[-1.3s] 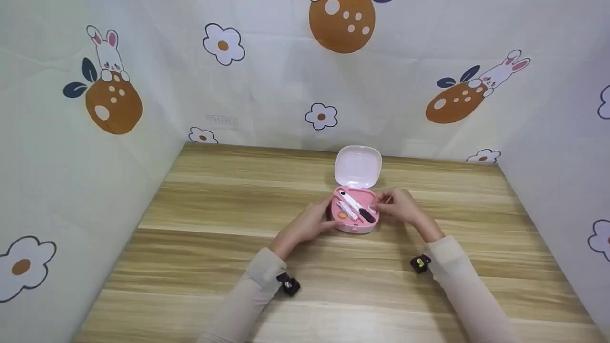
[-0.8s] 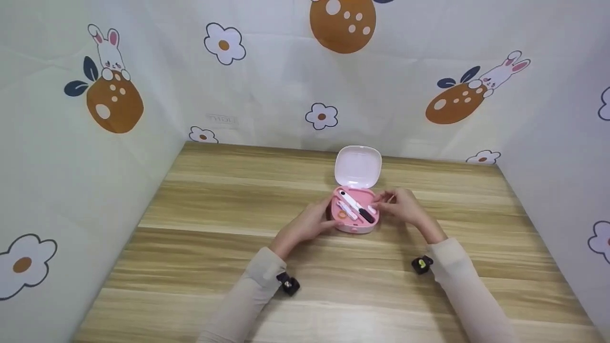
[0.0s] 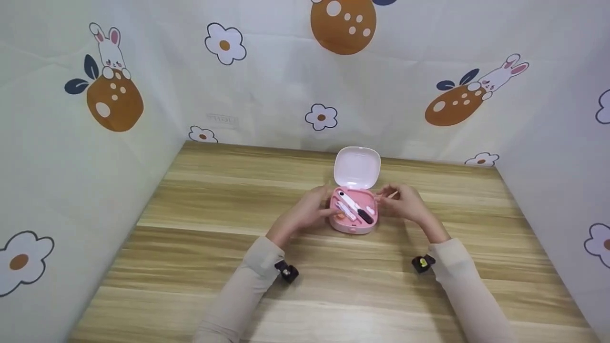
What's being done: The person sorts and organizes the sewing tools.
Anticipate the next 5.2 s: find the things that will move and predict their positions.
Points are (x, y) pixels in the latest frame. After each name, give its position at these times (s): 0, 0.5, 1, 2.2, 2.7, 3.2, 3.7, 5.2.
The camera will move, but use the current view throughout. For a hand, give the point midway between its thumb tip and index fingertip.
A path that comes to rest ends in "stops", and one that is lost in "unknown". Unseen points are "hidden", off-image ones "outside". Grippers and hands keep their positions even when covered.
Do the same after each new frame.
pink sewing box with hinged lid: (356, 194) (356, 194) (356, 194) (355, 196) (356, 199) (356, 202) (355, 206) (355, 208)
left hand: (335, 200) (337, 181) (335, 167) (342, 170) (342, 173) (341, 177) (341, 186) (339, 203)
right hand: (375, 200) (379, 187) (378, 172) (374, 172) (378, 172) (377, 178) (372, 187) (365, 206)

